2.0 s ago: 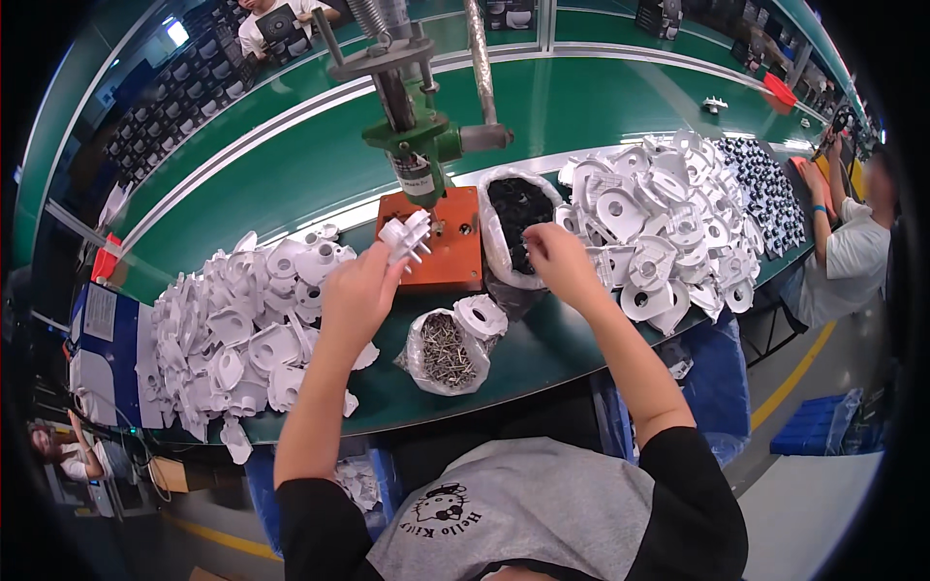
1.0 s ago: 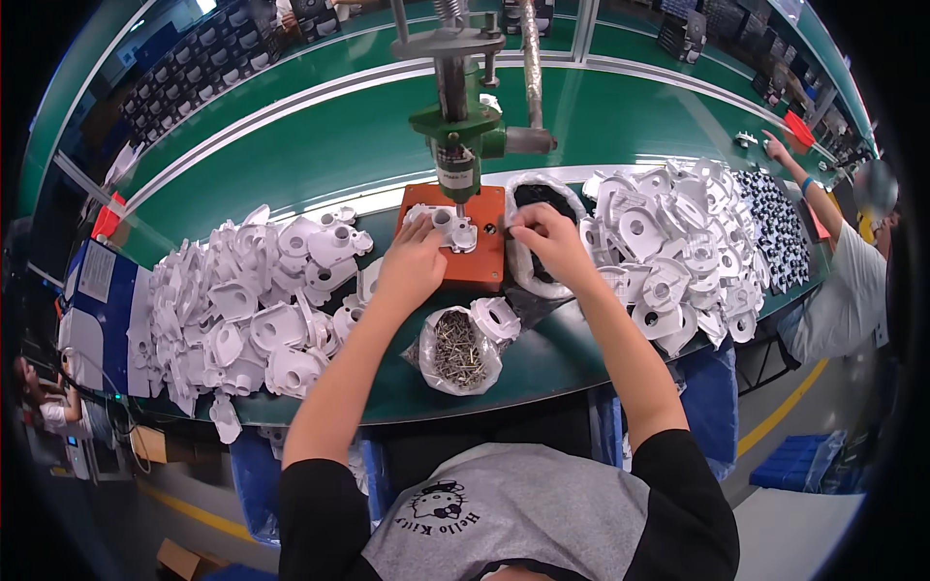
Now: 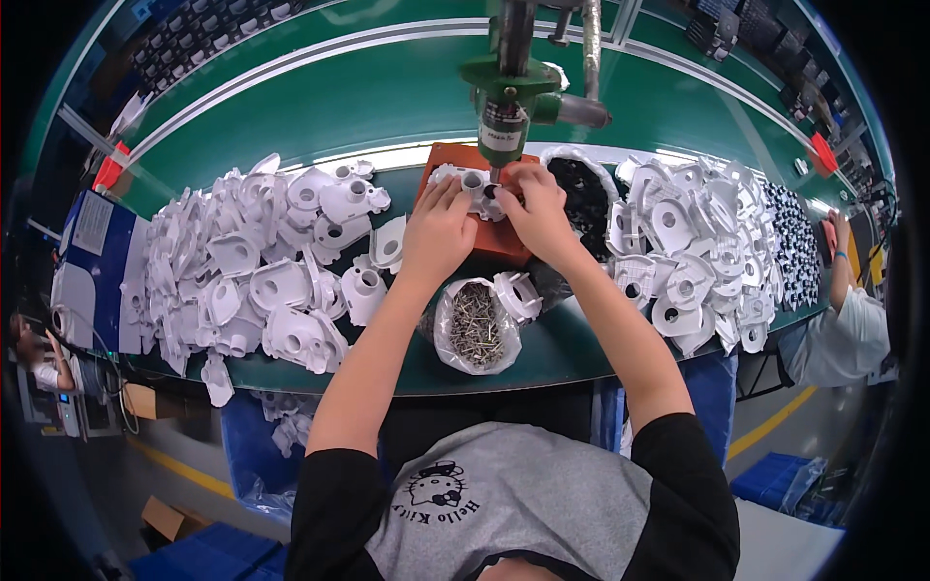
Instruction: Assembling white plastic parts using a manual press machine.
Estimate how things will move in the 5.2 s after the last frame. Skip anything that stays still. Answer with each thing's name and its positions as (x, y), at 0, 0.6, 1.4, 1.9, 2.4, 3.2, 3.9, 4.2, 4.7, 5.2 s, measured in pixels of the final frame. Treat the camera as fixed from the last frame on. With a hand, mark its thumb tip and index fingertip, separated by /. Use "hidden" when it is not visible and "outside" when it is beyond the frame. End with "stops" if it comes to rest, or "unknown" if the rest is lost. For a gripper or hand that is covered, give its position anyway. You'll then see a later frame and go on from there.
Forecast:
small metal pin: hidden hidden hidden (485, 285) (492, 222) (515, 217) (499, 183) (497, 186) hidden hidden
right hand: (497, 198)/(507, 189) (488, 305)/(488, 298) (497, 297)/(502, 294) (494, 285)/(496, 281) (495, 238)/(501, 234) (522, 220)/(522, 212) (503, 184)/(506, 175) (502, 198)/(504, 182) (523, 210)/(516, 185) outside

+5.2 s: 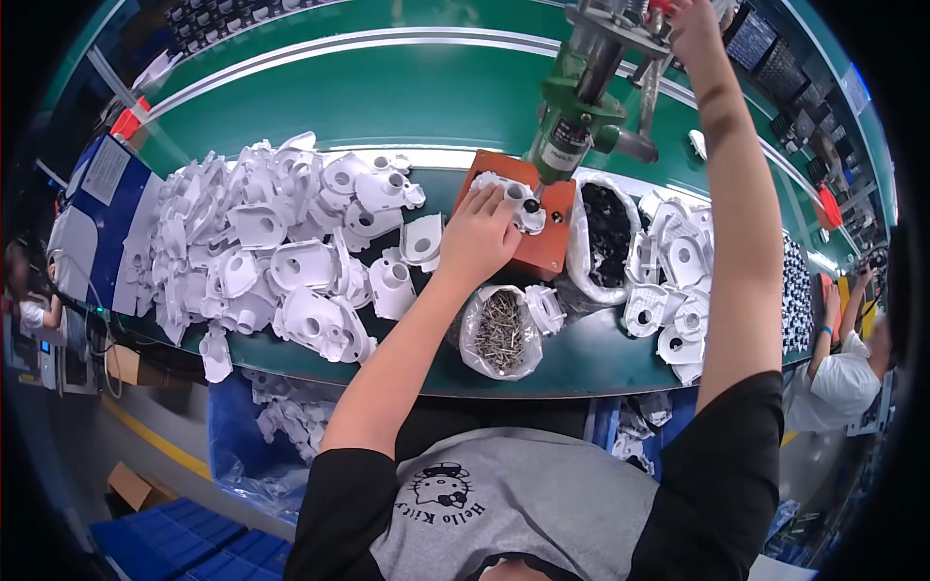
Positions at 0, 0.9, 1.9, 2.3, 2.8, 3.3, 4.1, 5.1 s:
white plastic housing assembly: (510, 200) (518, 203) (521, 202) (520, 205) (487, 174) (656, 131) stops
metal press lever with red knob: (651, 80) (783, 201) (650, 76) stops
white plastic housing with spout: (421, 240) (421, 240) (421, 240) (421, 240) (421, 240) (421, 240) (400, 233) (546, 317)
white plastic cover plate: (644, 309) (644, 309) (644, 309) (644, 309) (644, 309) (645, 313) (651, 324) (612, 328)
left hand: (507, 220)/(504, 200) (501, 219)/(502, 195) (507, 215)/(495, 196) (518, 207)/(501, 179) (480, 160)/(438, 145) (439, 174)/(420, 163) (392, 245)/(408, 227) (529, 356)/(560, 329)
right hand: outside (815, 216)/(778, 227) (654, 232)/(682, 197) (617, 321)/(640, 291) (610, 321)/(638, 293) (609, 322)/(638, 293) (617, 335)/(650, 299) (568, 348)/(599, 285)

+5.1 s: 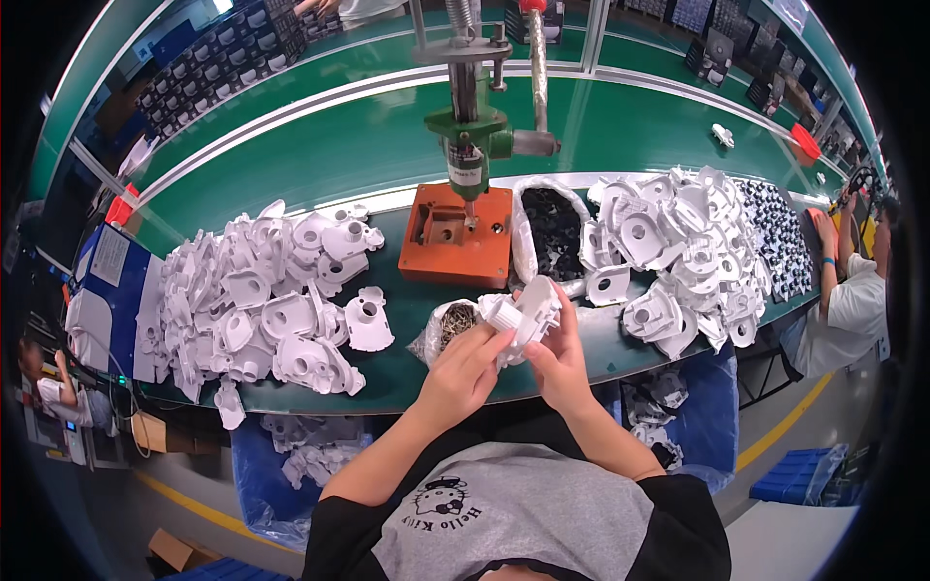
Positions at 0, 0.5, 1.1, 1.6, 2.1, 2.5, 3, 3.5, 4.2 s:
white plastic housing with spout: (501, 321) (525, 339) (510, 344) (444, 227) (452, 220) stops
white plastic cover plate: (536, 314) (529, 330) (514, 349) (447, 230) stops
small black plastic cap: hidden hidden hidden hidden hidden hidden (533, 237) (480, 217) (474, 226)
left hand: (492, 359)/(507, 328) (518, 407)/(527, 372) (490, 369)/(488, 339) (435, 252)/(428, 234) (450, 247)/(445, 238) (450, 247)/(450, 233) stops
right hand: (523, 345)/(547, 281) (561, 312)/(507, 313) (537, 328)/(496, 347) (553, 282)/(547, 270) (543, 282)/(543, 271) (546, 278)/(546, 272) (540, 239)/(542, 234) (488, 221)/(491, 217) (481, 226)/(483, 219)

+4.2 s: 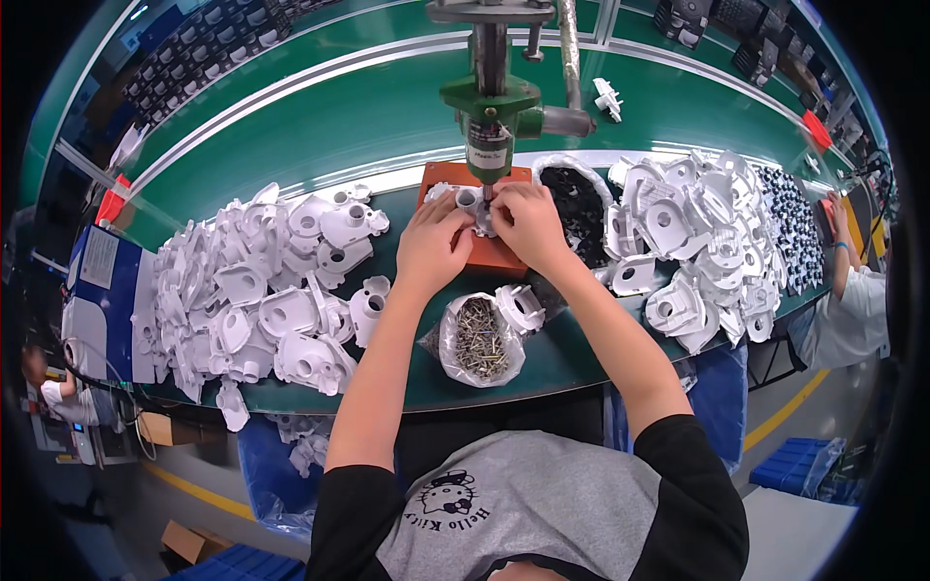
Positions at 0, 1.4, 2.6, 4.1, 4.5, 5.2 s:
right hand: (496, 208)/(498, 200) (497, 351)/(494, 343) (482, 354)/(488, 348) (495, 197)/(496, 198) stops

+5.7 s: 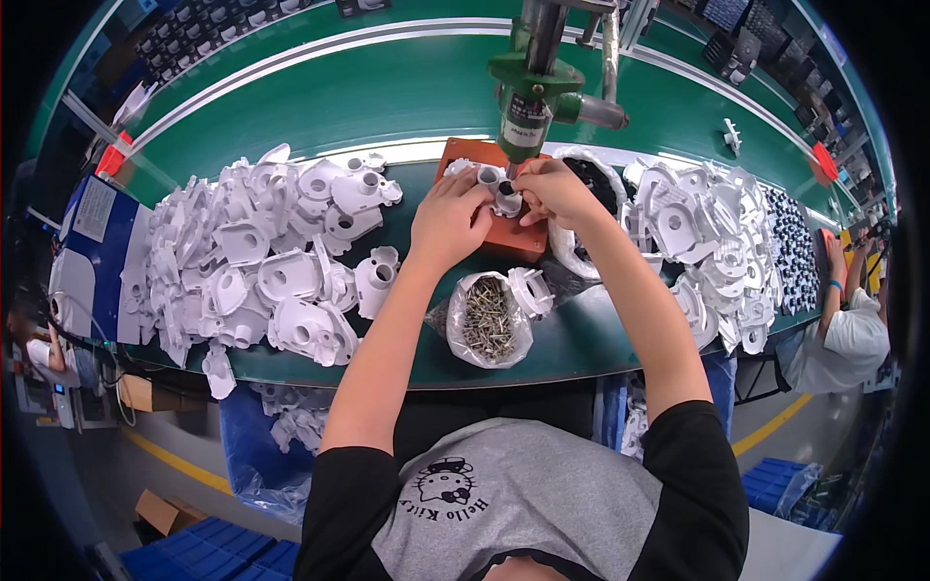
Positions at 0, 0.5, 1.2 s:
left hand: (485, 207)/(485, 197) (490, 209)/(502, 185) (491, 209)/(489, 189)
right hand: (511, 180)/(519, 183) (604, 84)/(594, 91) outside

